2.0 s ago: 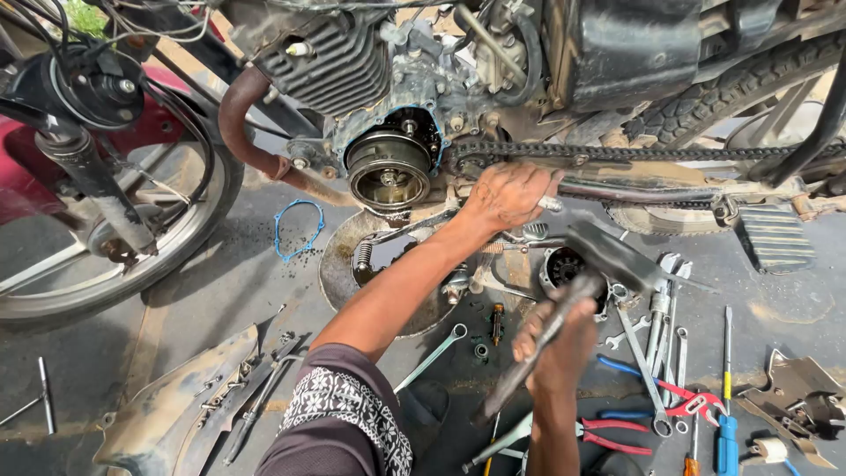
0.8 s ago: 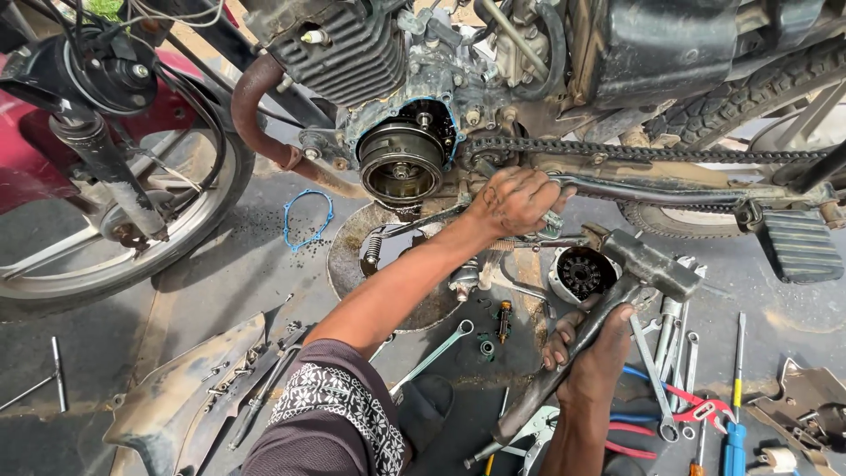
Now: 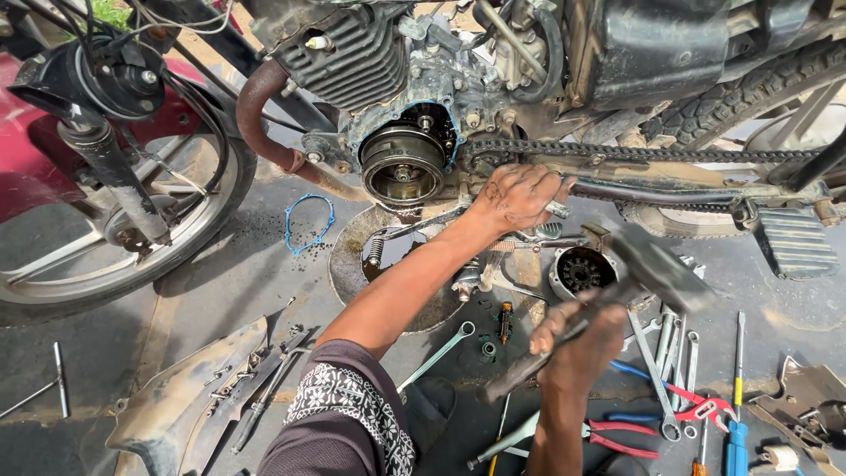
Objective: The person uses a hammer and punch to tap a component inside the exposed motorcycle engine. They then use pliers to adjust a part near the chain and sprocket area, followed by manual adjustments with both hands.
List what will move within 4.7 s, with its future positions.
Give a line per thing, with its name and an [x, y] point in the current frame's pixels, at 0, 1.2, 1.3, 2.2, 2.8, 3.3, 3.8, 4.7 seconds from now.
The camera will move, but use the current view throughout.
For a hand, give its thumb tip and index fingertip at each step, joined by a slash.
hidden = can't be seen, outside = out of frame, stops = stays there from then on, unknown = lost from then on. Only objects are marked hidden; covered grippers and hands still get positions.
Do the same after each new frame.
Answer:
metal sledge hammer: [608, 301] [600, 318] [602, 314] [613, 266] [628, 272] [656, 349] [665, 328] [624, 296]
steel punch: [526, 194] [527, 193] [528, 192] [537, 180] [531, 180] [530, 187] [539, 198] [538, 183]
left hand: [548, 210]/[566, 181] [566, 201]/[556, 199] [556, 205]/[555, 194] [565, 176]/[569, 164] [556, 176]/[557, 166] [561, 183]/[564, 164] [572, 231]/[594, 196] [572, 173]/[572, 165]
right hand: [625, 317]/[584, 299] [626, 318]/[579, 318] [627, 319]/[578, 319] [634, 265]/[590, 276] [652, 279]/[597, 282] [655, 329]/[647, 325] [707, 330]/[659, 293] [632, 311]/[604, 296]

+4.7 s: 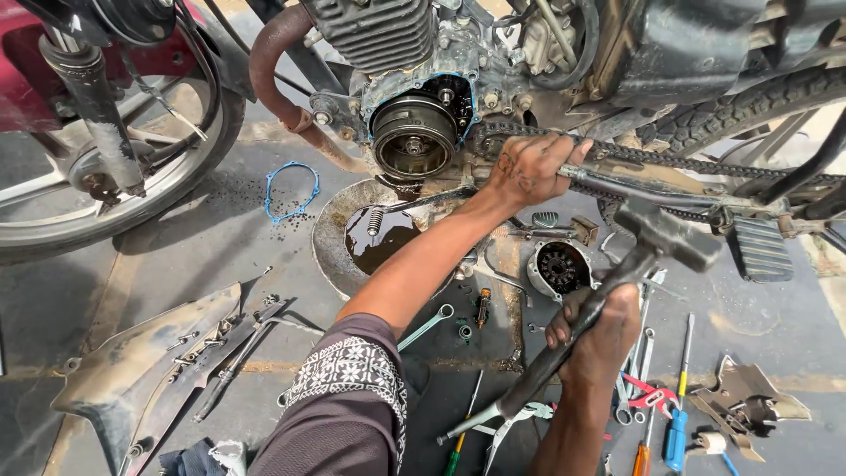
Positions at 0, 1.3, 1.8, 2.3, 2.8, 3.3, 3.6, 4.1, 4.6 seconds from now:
metal sledge hammer: [619, 280] [640, 261] [730, 362] [645, 316] [602, 275] [586, 258] [599, 266] [544, 273] [610, 318]
steel punch: [539, 165] [549, 162] [529, 175] [529, 173] [535, 174] [531, 172] [534, 177] [509, 135] [531, 177]
left hand: [574, 159]/[576, 150] [570, 167]/[582, 148] [558, 168]/[558, 171] [565, 163]/[555, 170] [561, 167]/[567, 163] [556, 181]/[563, 166] [552, 181]/[562, 170] [560, 161]/[544, 142] [570, 188]/[563, 182]
right hand: [628, 294]/[596, 280] [819, 429]/[749, 373] [773, 386]/[701, 358] [679, 324]/[616, 320] [611, 286]/[570, 290] [597, 264]/[562, 279] [620, 274]/[574, 285] [602, 321]/[562, 314] [632, 312]/[592, 318]

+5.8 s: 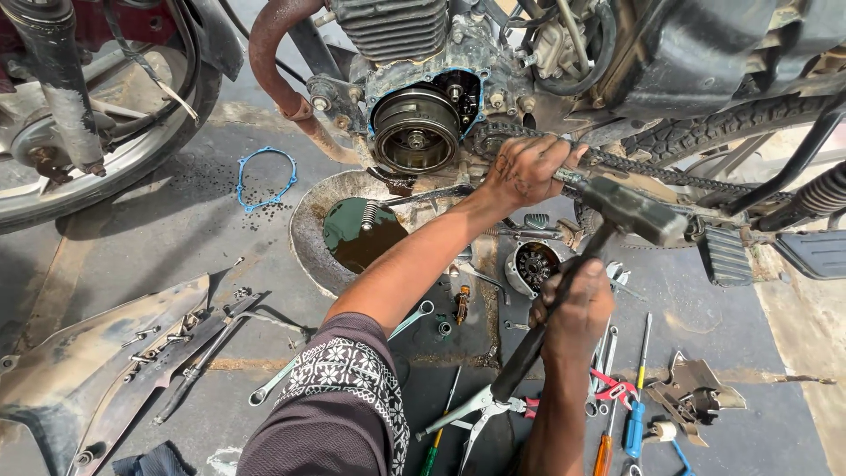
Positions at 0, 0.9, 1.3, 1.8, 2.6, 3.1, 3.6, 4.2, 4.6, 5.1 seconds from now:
metal sledge hammer: [584, 259] [598, 274] [604, 303] [587, 298] [629, 298] [611, 325] [589, 311] [583, 305] [577, 309] [569, 305]
steel punch: [537, 167] [535, 181] [549, 166] [550, 175] [548, 196] [549, 185] [559, 172] stops
left hand: [578, 155]/[561, 155] [563, 159]/[557, 165] [590, 152]/[582, 156] [575, 176]/[592, 171] [573, 201]/[598, 194] [570, 205]/[606, 182] [595, 173]/[605, 167] [579, 181]/[604, 169] [578, 183]/[603, 170] [581, 191]/[589, 170]
right hand: [599, 265]/[563, 274] [613, 270]/[578, 295] [626, 299]/[585, 314] [607, 296]/[565, 311] [663, 303]/[606, 303] [641, 326]/[590, 323] [616, 312]/[571, 317] [605, 309]/[559, 315] [598, 309]/[554, 315] [589, 301]/[548, 311]

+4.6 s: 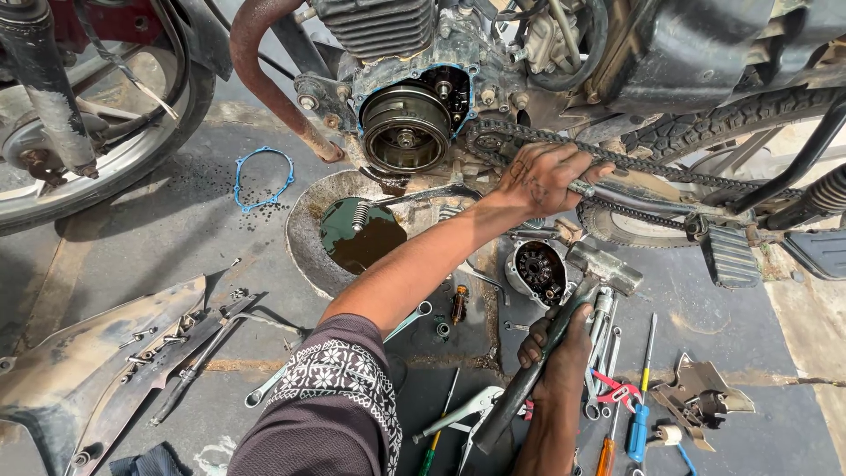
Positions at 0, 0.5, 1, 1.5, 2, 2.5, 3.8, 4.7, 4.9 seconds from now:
metal sledge hammer: [574, 309] [565, 305] [560, 307] [591, 288] [599, 268] [612, 277] [632, 339] [596, 284] [592, 282]
left hand: [573, 180]/[597, 167] [575, 190]/[583, 168] [572, 188]/[601, 169] [576, 184]/[589, 170] [578, 183]/[582, 171] [574, 176]/[592, 161] [574, 188]/[577, 177] [572, 171]/[566, 169] [564, 198]/[594, 173]
right hand: [594, 309]/[550, 316] [585, 301]/[545, 311] [581, 302]/[540, 313] [603, 293]/[561, 298] [607, 274]/[573, 282] [632, 283]/[591, 289] [670, 342]/[613, 339] [613, 294]/[565, 297] [603, 297]/[555, 298]

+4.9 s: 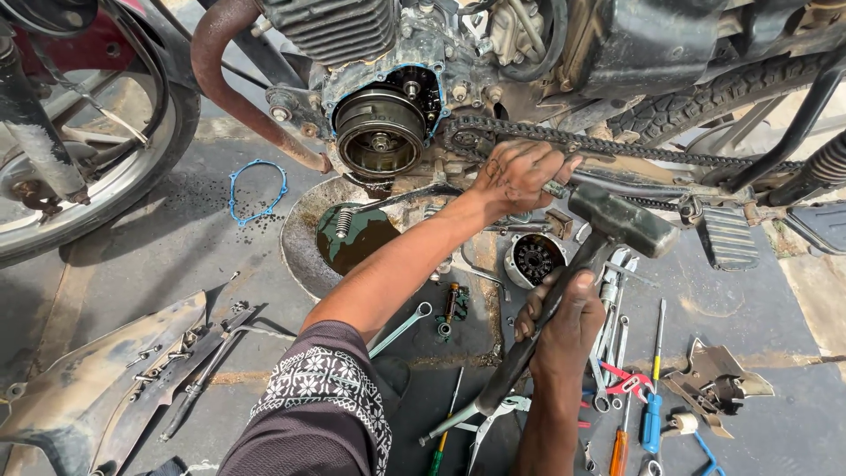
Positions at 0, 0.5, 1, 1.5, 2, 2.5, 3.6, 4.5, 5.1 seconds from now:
metal sledge hammer: [579, 268] [584, 268] [570, 259] [577, 262] [574, 260] [568, 263] [631, 303] [603, 322] [592, 287]
left hand: [551, 187]/[576, 159] [549, 188]/[566, 164] [554, 171]/[562, 160] [559, 179]/[557, 174] [554, 179]/[569, 163] [549, 177]/[564, 163] [577, 212]/[590, 169] [556, 184]/[562, 169] [569, 180]/[559, 168]
right hand: [589, 283]/[545, 288] [597, 282]/[551, 289] [579, 269]/[541, 281] [589, 272]/[548, 281] [584, 268]/[546, 280] [580, 266]/[544, 280] [664, 311]/[606, 314] [636, 315]/[588, 323] [611, 290]/[561, 295]

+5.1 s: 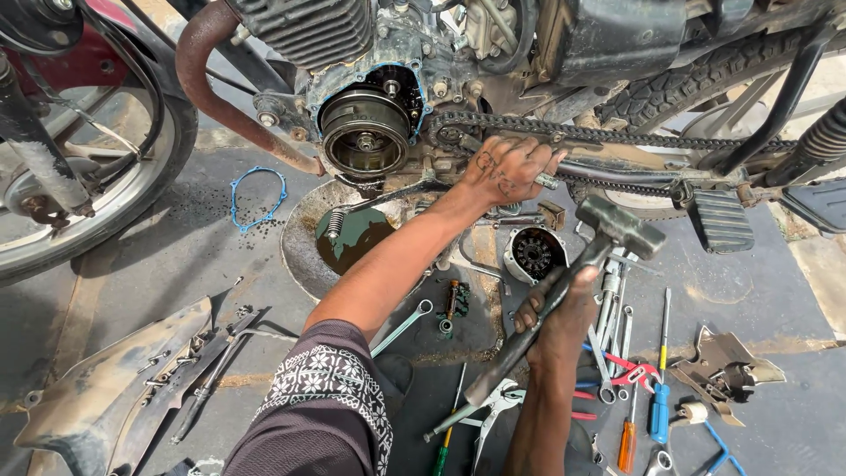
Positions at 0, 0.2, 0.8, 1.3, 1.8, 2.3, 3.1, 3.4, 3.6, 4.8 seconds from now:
metal sledge hammer: [579, 272] [559, 247] [563, 254] [562, 248] [705, 371] [587, 302] [574, 285] [569, 282] [565, 264] [568, 287]
steel punch: [510, 163] [509, 163] [509, 164] [513, 161] [515, 161] [507, 179] [505, 164] [506, 161] [506, 161] [494, 161]
left hand: [554, 169]/[542, 157] [545, 159]/[533, 161] [545, 160]/[537, 159] [546, 156]/[536, 155] [540, 170]/[544, 158] [540, 188]/[547, 172] [537, 179]/[552, 155] [537, 178]/[544, 160] [536, 169]/[541, 159] [527, 141]/[520, 143]
right hand: [597, 274]/[551, 283] [577, 251]/[536, 267] [581, 253]/[536, 267] [579, 253]/[534, 268] [763, 439]/[695, 355] [624, 299]/[575, 298] [604, 288]/[552, 296] [593, 285]/[543, 294] [582, 272]/[534, 280] [591, 283]/[542, 289]

